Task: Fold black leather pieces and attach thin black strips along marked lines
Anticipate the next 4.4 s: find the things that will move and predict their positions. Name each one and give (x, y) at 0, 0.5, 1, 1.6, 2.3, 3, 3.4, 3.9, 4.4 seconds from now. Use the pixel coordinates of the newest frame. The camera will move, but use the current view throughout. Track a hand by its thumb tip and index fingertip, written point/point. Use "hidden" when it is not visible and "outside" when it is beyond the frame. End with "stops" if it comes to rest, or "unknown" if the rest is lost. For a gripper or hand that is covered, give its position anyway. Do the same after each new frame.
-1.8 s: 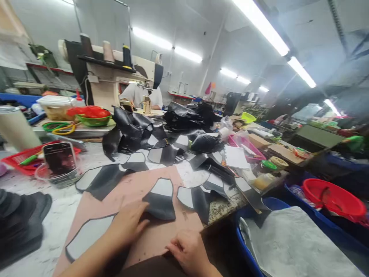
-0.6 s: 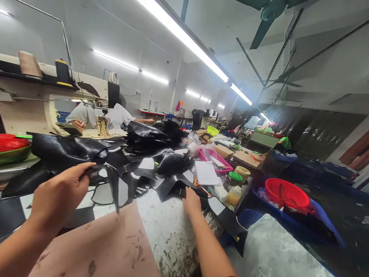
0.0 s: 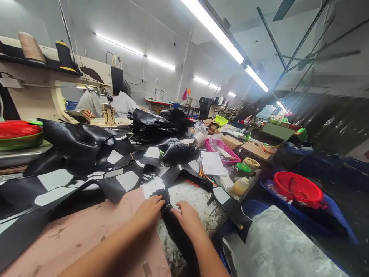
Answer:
bundle of thin black strips: (175, 223) (176, 228) (177, 200) stops
left hand: (156, 212)/(164, 205) (157, 208)/(169, 200) (157, 196)/(163, 191) (163, 197)/(164, 198) (157, 195)/(160, 195) (160, 194)/(159, 198) (160, 194)/(158, 199) (160, 198)/(161, 199) (164, 193)/(165, 195)
right hand: (174, 211)/(173, 206) (185, 218)/(185, 219) outside (169, 199)/(166, 200) (171, 196)/(167, 198) (165, 195)/(164, 196) (166, 193)/(164, 196) (170, 192)/(168, 190) (168, 193)/(166, 193)

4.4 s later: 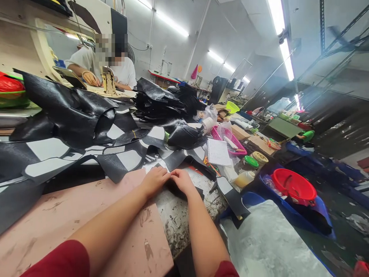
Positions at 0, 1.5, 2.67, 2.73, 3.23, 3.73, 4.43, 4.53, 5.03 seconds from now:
bundle of thin black strips: (178, 185) (179, 180) (179, 180) (180, 179) (172, 179) (177, 185) (183, 194) stops
thin black strip: hidden hidden hidden hidden (152, 162) (72, 243) outside outside outside
thin black strip: hidden hidden hidden hidden hidden (77, 248) outside outside outside
left hand: (166, 176)/(167, 178) (164, 175)/(163, 180) (180, 171)/(182, 172) (174, 165)/(176, 166) (157, 162)/(157, 162) outside/(55, 259) unknown
right hand: (171, 177)/(169, 177) (194, 167)/(195, 165) (257, 203)/(267, 207) (259, 201)/(272, 206) (181, 178)/(177, 173) (178, 192)/(175, 185) outside outside outside

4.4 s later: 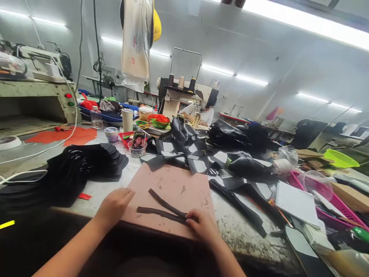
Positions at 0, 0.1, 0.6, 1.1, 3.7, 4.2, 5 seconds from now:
thin black strip: (166, 204) (167, 207) (176, 206) (170, 206) (175, 206) (170, 202) (171, 206)
glossy black leather piece: hidden hidden hidden (178, 160) (173, 182) (174, 183) (174, 185)
left hand: (127, 196)/(135, 198) (122, 196)/(129, 198) (164, 194)/(164, 197) (181, 153)/(179, 151) (148, 213)/(151, 215) (154, 212)/(161, 204) (160, 209)/(162, 205)
right hand: (190, 220)/(187, 220) (193, 220)/(188, 220) (199, 221)/(192, 214) (197, 216)/(192, 210) (170, 194)/(174, 191) (183, 200)/(184, 194) (183, 207)/(183, 205)

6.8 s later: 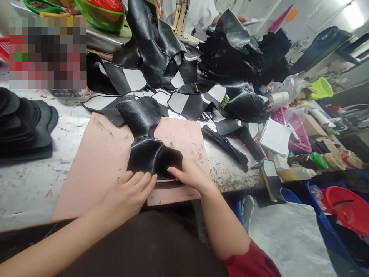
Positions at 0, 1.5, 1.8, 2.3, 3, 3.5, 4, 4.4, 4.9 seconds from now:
thin black strip: (161, 179) (142, 190) (140, 190) (139, 184) (140, 184) (140, 180) (141, 183) (139, 181) (140, 185)
glossy black leather piece: (150, 145) (160, 160) (159, 160) (158, 159) (158, 160) (159, 159) (160, 159) (160, 159) (160, 163)
left hand: (140, 186)/(155, 178) (166, 198)/(162, 197) (167, 201)/(165, 198) (165, 199)/(165, 195) (169, 201)/(163, 190) (169, 199)/(162, 184) (174, 204)/(163, 176) (175, 204)/(163, 175) (167, 201)/(163, 196)
right hand: (169, 170)/(175, 175) (171, 192)/(166, 182) (172, 192)/(169, 200) (171, 193)/(170, 201) (173, 192)/(173, 200) (177, 194)/(175, 191) (175, 196)/(175, 196) (174, 200)/(172, 195) (174, 206)/(171, 193)

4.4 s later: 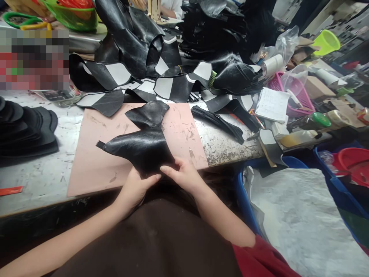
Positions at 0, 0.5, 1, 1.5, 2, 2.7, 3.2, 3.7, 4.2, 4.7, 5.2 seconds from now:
thin black strip: (156, 180) (156, 180) (156, 180) (156, 180) (243, 153) outside outside (119, 139) (132, 144) (140, 143) (140, 144)
glossy black leather piece: (145, 138) (146, 142) (143, 143) (154, 138) (152, 165) (134, 179) (136, 198) (150, 202) (167, 192) (172, 193) (173, 193)
left hand: (162, 173)/(153, 154) (155, 172)/(154, 170) (150, 168)/(148, 169) (139, 156)/(132, 155) (140, 185)/(135, 179) outside (42, 132)/(38, 125) (128, 159)/(129, 155) (137, 164)/(141, 157) (146, 166)/(149, 161) (146, 167)/(150, 162)
right hand: (161, 170)/(160, 167) (160, 174)/(159, 166) (158, 174)/(155, 165) (183, 157)/(177, 141) (250, 140)/(252, 144) (112, 147)/(101, 130) (93, 197)/(90, 199) (114, 196)/(128, 196) (142, 176)/(144, 179) (152, 170)/(157, 175) (152, 170)/(158, 175)

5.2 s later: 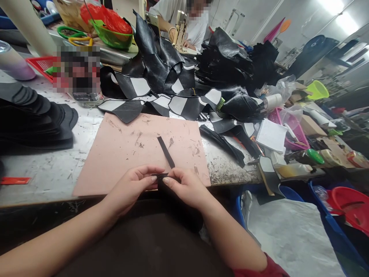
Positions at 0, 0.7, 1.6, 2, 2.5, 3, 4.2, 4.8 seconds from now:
thin black strip: (168, 155) (169, 157) (179, 161) (174, 163) (175, 184) (174, 182) (178, 175) (175, 172)
glossy black leather piece: (180, 206) (176, 204) (176, 206) (172, 212) (179, 208) (180, 207) (177, 205) (180, 205)
left hand: (162, 176)/(163, 171) (162, 178)/(160, 174) (159, 190)/(167, 191) (159, 196)/(159, 200) (163, 197)/(162, 199) (166, 195)/(169, 196) (168, 193)/(166, 195) (171, 191)/(168, 192)
right hand: (164, 179)/(168, 186) (168, 180)/(172, 185) (172, 185)/(178, 191) (171, 191)/(174, 197) (175, 188)/(177, 192) (175, 185)/(177, 191) (178, 186)/(184, 191) (177, 185)/(179, 189)

